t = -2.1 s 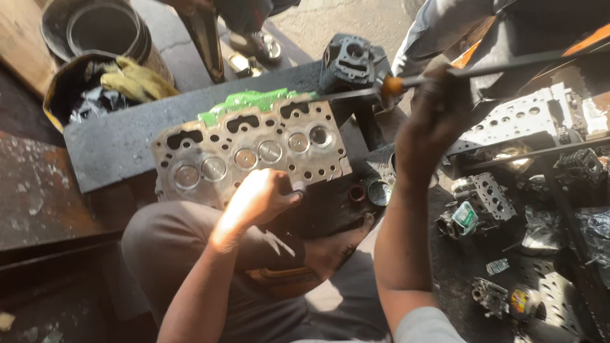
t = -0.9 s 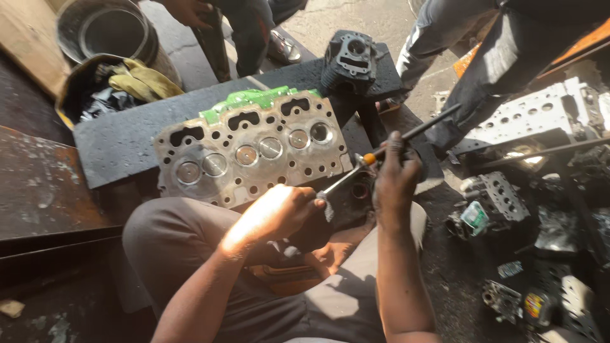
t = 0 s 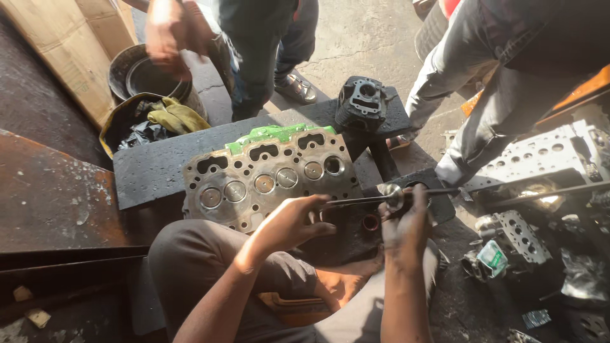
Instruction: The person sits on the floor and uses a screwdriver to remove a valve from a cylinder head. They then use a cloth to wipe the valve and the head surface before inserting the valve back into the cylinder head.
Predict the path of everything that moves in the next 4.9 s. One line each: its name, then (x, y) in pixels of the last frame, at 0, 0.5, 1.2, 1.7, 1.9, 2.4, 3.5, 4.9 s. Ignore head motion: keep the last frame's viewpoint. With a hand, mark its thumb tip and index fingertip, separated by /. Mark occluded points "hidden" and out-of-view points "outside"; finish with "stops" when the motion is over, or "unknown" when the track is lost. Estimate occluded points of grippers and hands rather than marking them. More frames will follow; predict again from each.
steel engine valve: (362, 200) (326, 213) (262, 168) (269, 176) (273, 176) (258, 170) (269, 170) (317, 212)
screwdriver-like lapping stick with orange tip: (426, 192) (395, 200) (359, 217) (362, 213) stops
left hand: (327, 232)/(325, 203) (313, 209)/(331, 203) (264, 169)/(266, 166) (280, 181)/(277, 177) (283, 182)/(280, 176) (265, 173)/(263, 169) (271, 170)/(274, 168) (321, 223)/(330, 217)
right hand: (421, 188)/(409, 193) (356, 207)/(350, 210) (349, 245)/(356, 246) (383, 249)/(393, 236) (379, 250)/(391, 238) (377, 248)/(388, 238) (374, 246)/(387, 232) (340, 260)/(360, 221)

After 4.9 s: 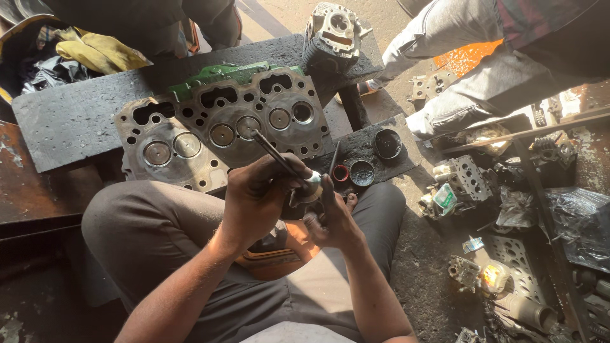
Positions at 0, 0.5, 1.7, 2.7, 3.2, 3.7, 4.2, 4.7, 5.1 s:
steel engine valve: (286, 166) (280, 162) (276, 158) (266, 124) (256, 139) (249, 137) (258, 139) stops
left hand: (290, 178)/(300, 171) (287, 174)/(297, 164) (284, 171)/(289, 161) (278, 142)/(275, 128) (270, 153)/(270, 144) (265, 153)/(266, 144) (275, 155)/(270, 149) (279, 154)/(269, 151) (279, 152)/(267, 151)
right hand: (310, 212)/(330, 172) (334, 201)/(317, 180) (311, 196)/(299, 171) unknown

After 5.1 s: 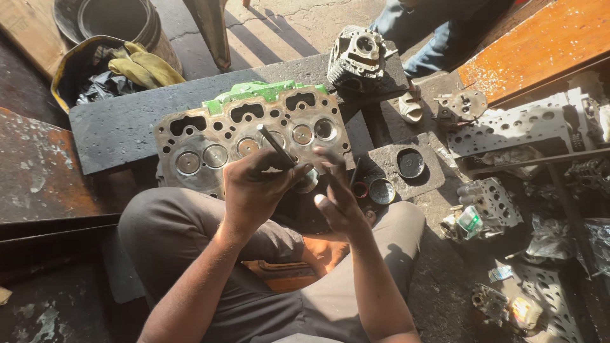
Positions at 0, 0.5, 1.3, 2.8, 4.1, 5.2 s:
steel engine valve: (285, 156) (279, 153) (292, 163) (255, 137) (260, 139) (289, 159)
left hand: (300, 167)/(289, 165) (299, 166)/(285, 165) (296, 173)/(302, 162) (275, 151)/(275, 145) (281, 152)/(279, 145) (305, 176)/(308, 164)
right hand: (318, 199)/(324, 161) (320, 198)/(319, 173) (315, 204)/(326, 173) (365, 207)/(358, 177) (365, 221)/(365, 211) (334, 220)/(337, 180)

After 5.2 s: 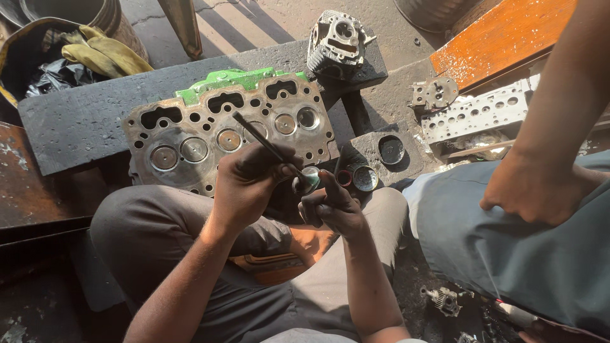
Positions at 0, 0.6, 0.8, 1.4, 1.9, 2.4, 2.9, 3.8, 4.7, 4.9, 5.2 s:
steel engine valve: (273, 150) (276, 148) (275, 149) (275, 149) (267, 147) (307, 186) (362, 161) (371, 172) (324, 114) (324, 111) (311, 112)
left hand: (291, 167)/(293, 154) (289, 167)/(289, 158) (286, 168)/(289, 158) (277, 168)/(287, 159) (274, 162)/(279, 155) (307, 183)/(309, 171) (316, 194)/(322, 177) (263, 223)/(260, 223) (271, 220)/(269, 211) (273, 227)/(270, 217) (272, 226)/(269, 221)
right hand: (321, 209)/(322, 169) (325, 209)/(316, 169) (325, 208)/(314, 170) (316, 209)/(318, 166) (306, 210)/(307, 167) (336, 186)/(342, 142) (368, 164)/(414, 143) (358, 170)/(386, 158) (328, 114)/(360, 94) (323, 114)/(348, 93) (309, 124)/(321, 99)

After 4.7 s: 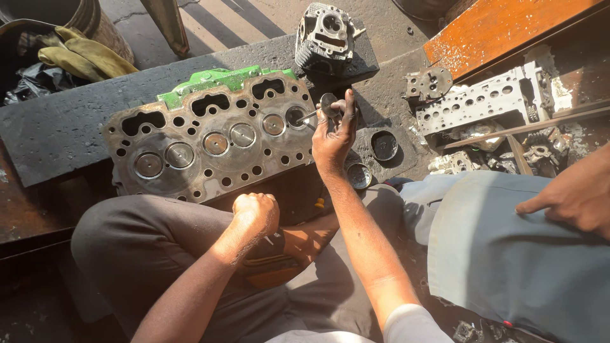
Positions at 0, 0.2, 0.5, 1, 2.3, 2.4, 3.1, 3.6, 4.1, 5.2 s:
steel engine valve: (314, 113) (313, 109) (299, 111) (298, 114) (310, 115) (301, 111) (297, 117) stops
dark grey cloth rag: hidden hidden hidden hidden (280, 207) (275, 203) (287, 184) (250, 152) (219, 143) (246, 157)
left hand: (266, 220)/(263, 211) (268, 226)/(265, 216) (267, 226)/(264, 220) (263, 221)/(260, 215) (264, 209)/(264, 203) (258, 211)/(263, 202) (290, 180)/(303, 155) (208, 116)/(228, 127) (165, 103)/(194, 103) (218, 128)/(244, 131)
right hand: (319, 111)/(350, 90) (314, 111)/(339, 89) (300, 121)/(310, 97) (295, 123)/(303, 96) (311, 121)/(327, 90) (310, 134)/(313, 96) (280, 207)/(271, 187) (388, 183)/(509, 145) (525, 153)/(609, 148) (245, 196)/(239, 188)

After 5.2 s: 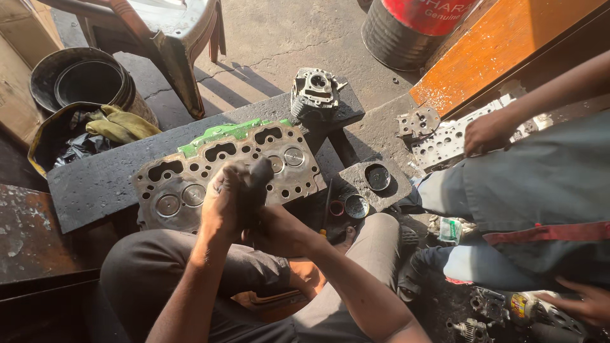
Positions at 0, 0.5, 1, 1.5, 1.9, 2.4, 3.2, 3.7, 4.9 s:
screwdriver-like lapping stick with orange tip: (327, 206) (327, 206) (327, 206) (327, 205) (321, 214) (361, 225) (375, 209) (293, 157) (290, 149)
dark grey cloth rag: (252, 195) (275, 216) (222, 202) (259, 178) (257, 179) (252, 173) (249, 161) (240, 215) (239, 215)
left hand: (227, 170)/(250, 172) (262, 168)/(273, 170) (164, 152)/(175, 151) (283, 174)/(266, 158) (311, 185)/(288, 152) (309, 176)/(288, 141) (279, 195)/(267, 164) (264, 217)/(261, 217) (247, 181)/(237, 182)
right hand: (252, 232)/(247, 225) (268, 232)/(268, 222) (269, 252)/(265, 237) (315, 235)/(321, 225) (310, 236)/(319, 223) (333, 220)/(334, 214) (354, 196)/(355, 180) (292, 167)/(288, 163) (282, 162)/(286, 155)

